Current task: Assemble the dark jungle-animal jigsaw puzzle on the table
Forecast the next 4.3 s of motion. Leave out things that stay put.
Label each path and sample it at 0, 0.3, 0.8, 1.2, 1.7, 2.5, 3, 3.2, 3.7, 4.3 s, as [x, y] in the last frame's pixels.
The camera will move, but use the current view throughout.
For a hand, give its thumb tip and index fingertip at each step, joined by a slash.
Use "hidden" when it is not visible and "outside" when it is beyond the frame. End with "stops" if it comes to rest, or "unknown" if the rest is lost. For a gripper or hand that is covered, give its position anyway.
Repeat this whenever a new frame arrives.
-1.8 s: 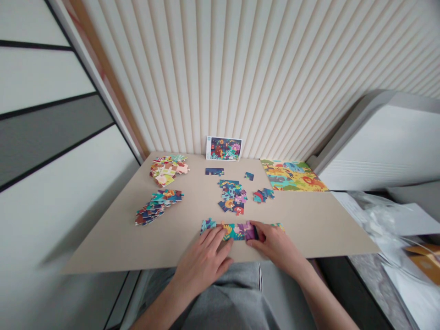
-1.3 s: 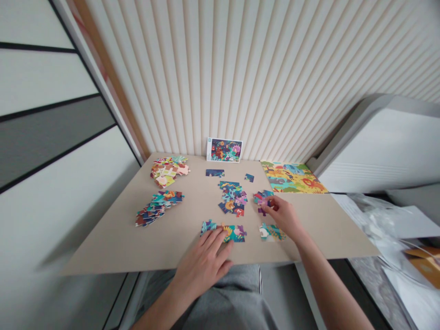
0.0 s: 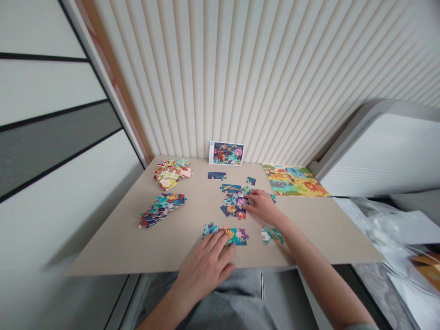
pink and purple puzzle piece: [242, 202] [245, 203] [281, 216] [282, 217] [284, 213] [290, 221] [286, 223] [280, 221] [278, 221] [280, 218]
right hand: [244, 206]/[245, 198] [248, 203]/[251, 201] [288, 216]/[285, 212] [289, 217]/[285, 213] [291, 217]/[288, 211] [295, 217]/[295, 207] [286, 218]/[285, 211] [280, 215]/[278, 209] [280, 215]/[275, 211] [284, 214]/[283, 209]

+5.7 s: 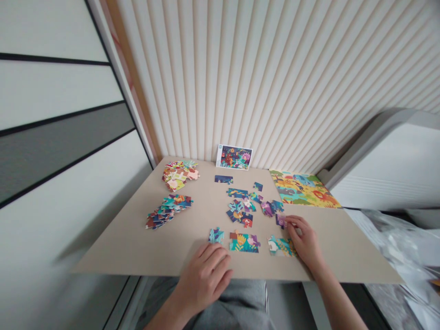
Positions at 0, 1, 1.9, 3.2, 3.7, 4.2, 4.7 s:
blue leaf-patterned puzzle piece: [236, 206] [236, 206] [215, 219] [220, 216] [218, 210] [262, 184] [278, 184]
left hand: [230, 269]/[232, 259] [216, 259]/[223, 248] stops
right hand: [289, 224]/[283, 222] [235, 210]/[235, 200] [219, 217]/[214, 208] [224, 212]/[221, 208] [224, 210]/[225, 209] [267, 184]/[269, 183] [282, 183]/[284, 184]

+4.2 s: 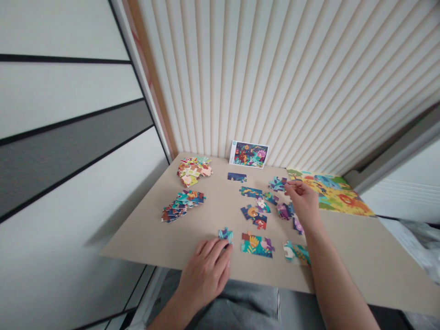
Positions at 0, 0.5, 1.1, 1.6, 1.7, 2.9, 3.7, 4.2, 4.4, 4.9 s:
blue leaf-patterned puzzle piece: [278, 184] [297, 185] [262, 198] [262, 198] [262, 200] [257, 200] [258, 201] [258, 202] [262, 208] [262, 208]
left hand: [228, 261]/[234, 248] [227, 260]/[235, 248] [227, 260]/[235, 248] [227, 260]/[235, 248] [226, 261]/[235, 248] [241, 198]/[249, 192] stops
right hand: [285, 185]/[287, 184] [302, 185]/[304, 185] [260, 198]/[258, 190] [258, 200]/[257, 188] [258, 201]/[255, 191] [255, 198]/[252, 193] [255, 198]/[252, 195] [259, 196]/[254, 192] [280, 191]/[276, 189] [276, 201]/[276, 196]

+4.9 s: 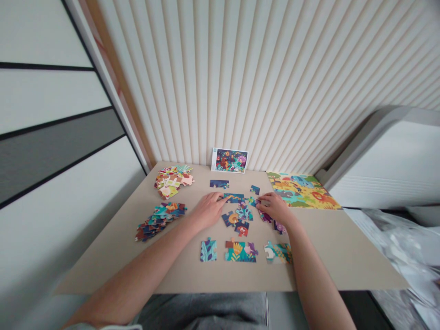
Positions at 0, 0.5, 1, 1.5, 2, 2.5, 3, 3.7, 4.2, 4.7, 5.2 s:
blue leaf-patterned puzzle piece: [245, 213] [245, 213] [245, 213] [245, 213] [243, 212] [243, 207] [239, 208] [234, 217] [228, 211] [221, 235] [210, 250]
turquoise leafy corner puzzle piece: [208, 250] [208, 250] [208, 250] [208, 250] [208, 250] [208, 250] [208, 250] [208, 250] [202, 252] [200, 253] [198, 249]
navy puzzle piece with orange lion: [230, 218] [230, 218] [230, 218] [230, 218] [231, 220] [227, 216] [224, 212] stops
left hand: [223, 205]/[230, 199] [223, 206]/[230, 201] [222, 207]/[230, 202] [222, 207]/[230, 201] [236, 229]/[232, 216] [229, 223]/[231, 211] [226, 216]/[229, 205] [211, 261]/[218, 252] [202, 260]/[212, 250] [200, 258]/[210, 246] [197, 256]/[208, 246]
right hand: [257, 204]/[258, 200] [259, 205]/[258, 200] [260, 196]/[257, 194] [267, 192]/[264, 193] [244, 219]/[242, 205] [246, 212]/[241, 200] [244, 211]/[238, 199] [241, 218]/[232, 212] [235, 216]/[235, 217] [228, 236]/[222, 228] [219, 252]/[208, 251]

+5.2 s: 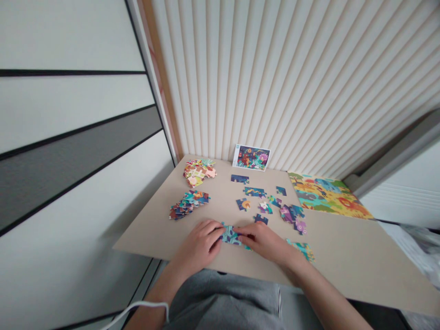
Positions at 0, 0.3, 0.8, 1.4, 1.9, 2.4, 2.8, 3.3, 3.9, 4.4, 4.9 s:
left hand: [220, 239]/[230, 232] [222, 242]/[231, 239] [224, 245]/[232, 240] [225, 248]/[233, 246] [226, 254]/[234, 250] [226, 253]/[234, 250] [226, 252]/[233, 250] [226, 251]/[234, 248] [256, 275]/[263, 251] [255, 280]/[263, 253] [249, 206]/[244, 200]
right hand: [240, 238]/[230, 236] [238, 238]/[233, 233] [261, 251]/[256, 237] [262, 252]/[256, 241] [258, 251]/[250, 244] [254, 255]/[245, 244] [255, 255]/[244, 243] [253, 260]/[244, 247] [300, 275]/[297, 253] [301, 269]/[296, 250] [259, 197]/[257, 192]

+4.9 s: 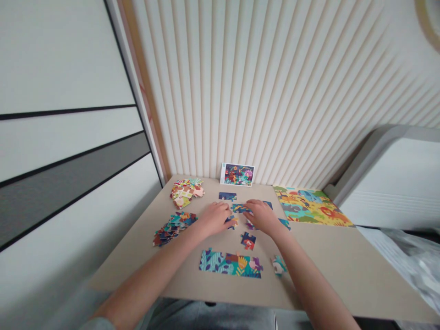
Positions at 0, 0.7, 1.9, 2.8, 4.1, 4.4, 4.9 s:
dark purple puzzle piece: hidden hidden hidden hidden [274, 227] [273, 220] [279, 210]
navy puzzle piece with red animal: [248, 241] [248, 241] [248, 240] [243, 218] [240, 238] stops
left hand: [236, 224]/[231, 219] [231, 230]/[234, 217] [231, 229]/[235, 220] [238, 229]/[241, 218] [230, 218]/[234, 214] [217, 209]/[223, 205] [223, 215]/[229, 214]
right hand: [246, 214]/[243, 209] [249, 215]/[247, 206] [250, 249]/[246, 235] [245, 214]/[247, 210] [276, 233]/[276, 226] [274, 221]/[278, 220] [277, 208]/[282, 210]

